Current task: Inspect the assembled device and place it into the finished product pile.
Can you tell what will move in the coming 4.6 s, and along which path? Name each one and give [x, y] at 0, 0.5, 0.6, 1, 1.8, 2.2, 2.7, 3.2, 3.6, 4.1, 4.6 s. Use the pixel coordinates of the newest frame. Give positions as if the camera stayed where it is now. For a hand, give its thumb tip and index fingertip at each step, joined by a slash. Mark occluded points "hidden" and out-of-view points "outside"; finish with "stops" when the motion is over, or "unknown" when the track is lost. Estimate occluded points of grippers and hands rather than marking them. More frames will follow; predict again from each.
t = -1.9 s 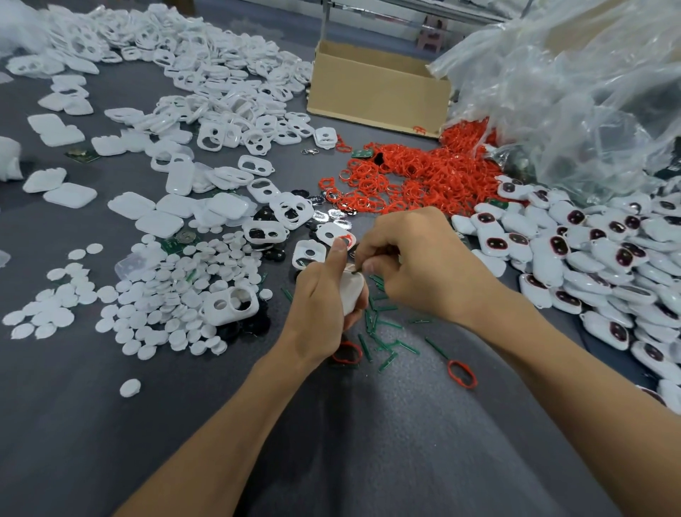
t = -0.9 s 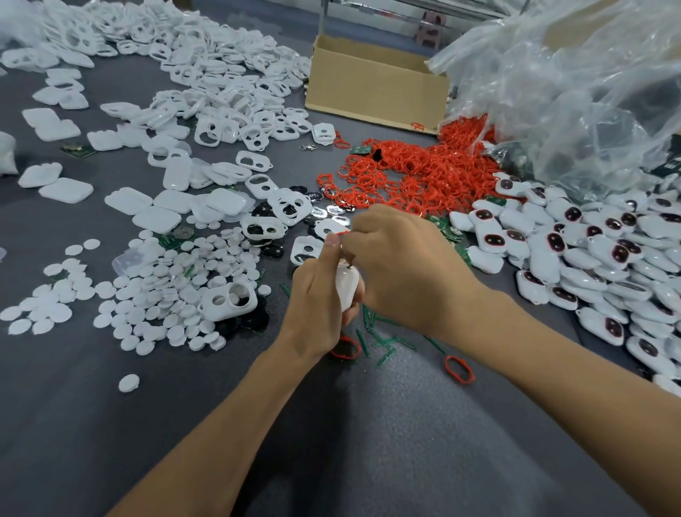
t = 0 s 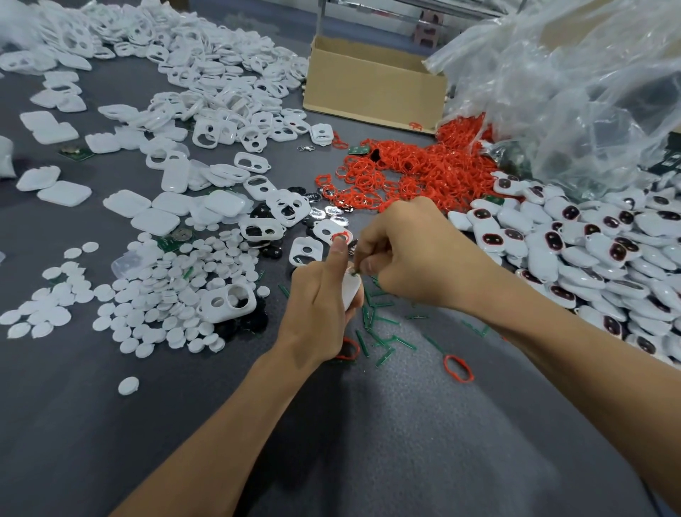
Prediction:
left hand: [340, 239]/[357, 300] [327, 233]/[356, 286] [330, 235]/[361, 288] [336, 236]/[353, 307] [338, 242]/[362, 296] [340, 245]/[357, 302] [343, 246]/[357, 305] [341, 248]/[353, 309] [336, 244]/[361, 293] [342, 251]/[357, 303] [345, 245]/[356, 306]
right hand: [373, 261]/[356, 272] [361, 256]/[355, 260] [359, 257]/[350, 263] [368, 261]/[356, 271] [369, 260]/[367, 261] [378, 259]/[364, 270] [377, 262]/[360, 273] [379, 261]/[359, 273] [370, 265]/[364, 265] [376, 262]/[361, 271] [373, 260]/[357, 268]

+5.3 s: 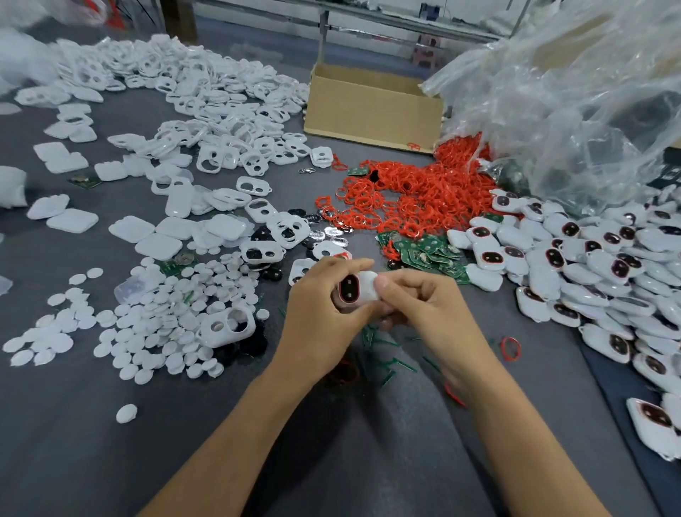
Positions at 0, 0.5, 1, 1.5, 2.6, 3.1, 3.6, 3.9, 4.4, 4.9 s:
assembled white device with black face and red trim: [359, 289] [375, 283] [382, 290] [380, 294] [373, 297] [360, 314] [378, 275] [370, 284] [383, 286] [387, 280]
left hand: [389, 306]/[377, 263] [373, 292]/[381, 257] [379, 297]/[390, 264] [379, 284]/[395, 266] [374, 266]/[372, 255] [322, 243]/[337, 243] [315, 240]/[336, 243] [312, 240]/[335, 245] [358, 287]/[367, 274] [366, 302]/[371, 315]
right hand: [378, 279]/[366, 291] [373, 296]/[363, 284] [378, 310]/[364, 295] [371, 313]/[355, 296] [351, 323]/[357, 303] [329, 326]/[358, 317] [361, 277]/[362, 249] [348, 291]/[356, 254] [365, 289]/[385, 258] [376, 295]/[370, 268]

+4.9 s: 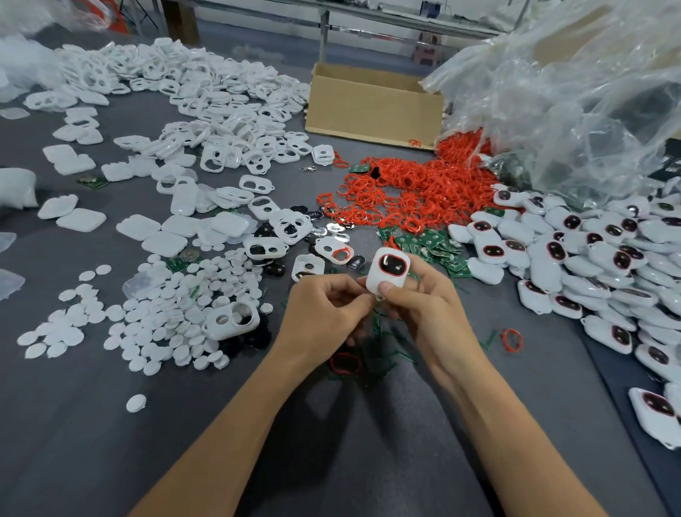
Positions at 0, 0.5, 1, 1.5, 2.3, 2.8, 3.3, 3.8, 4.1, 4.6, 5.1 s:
assembled white device with black face and red trim: [387, 273] [381, 276] [377, 281] [373, 290] [360, 294] [344, 262] [353, 290] [364, 291] [368, 294] [365, 292] [373, 295]
left hand: [368, 295]/[372, 307] [357, 291]/[360, 284] [367, 278]/[378, 257] [354, 260]/[357, 264] [334, 270]/[352, 258] [347, 260]/[348, 245] [363, 290]/[360, 265] [366, 289]/[372, 264] [374, 294]/[382, 263] [371, 290]/[377, 264] [378, 296]/[383, 271]
right hand: [377, 287]/[371, 261] [368, 292]/[365, 263] [367, 297]/[364, 267] [361, 301]/[357, 277] [363, 308]/[352, 270] [368, 283]/[402, 236] [366, 299]/[357, 270] [363, 300]/[354, 284] [363, 300]/[350, 287] [361, 309]/[349, 285] [372, 319]/[352, 297]

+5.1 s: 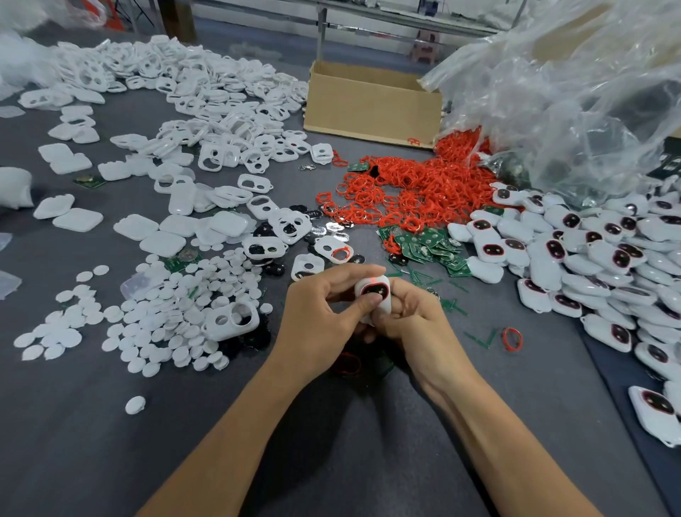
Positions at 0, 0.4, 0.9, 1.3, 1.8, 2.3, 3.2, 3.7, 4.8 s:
assembled white device with black face and red trim: [373, 295] [373, 294] [373, 281] [348, 295] [357, 293] [370, 287] [374, 291] [360, 288] [367, 300]
left hand: [378, 296]/[383, 271] [376, 295]/[381, 272] [354, 266]/[365, 279] [296, 244]/[323, 243] [308, 244]/[333, 250] [351, 273]/[364, 256] [356, 278]/[371, 265] [343, 275]/[360, 264] [341, 290]/[354, 284]
right hand: [372, 319]/[353, 297] [370, 316]/[355, 294] [363, 290]/[368, 258] [348, 299]/[347, 273] [354, 301]/[349, 268] [366, 302]/[358, 278] [368, 309]/[354, 288] [348, 305]/[353, 268] [357, 316]/[344, 269]

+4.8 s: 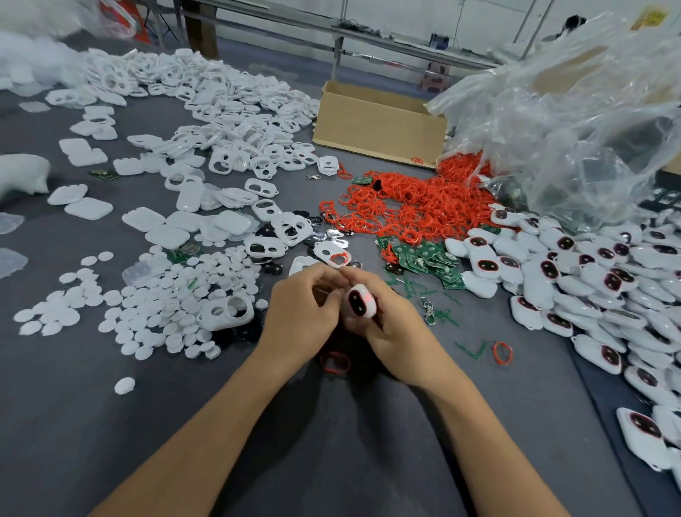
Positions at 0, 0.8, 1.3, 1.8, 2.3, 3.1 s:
assembled white device with black face and red trim: [361, 303] [350, 292] [362, 293] [364, 301] [361, 299] [371, 292]
left hand: [336, 291]/[349, 286] [306, 268]/[321, 253] [319, 267]/[331, 257] [328, 268]/[339, 258] [341, 275]/[354, 270] [359, 287]/[363, 268]
right hand: [350, 319]/[340, 271] [334, 308]/[336, 274] [352, 304]/[348, 277] [359, 322]/[347, 291] [354, 314]/[341, 295] [362, 305]/[347, 287]

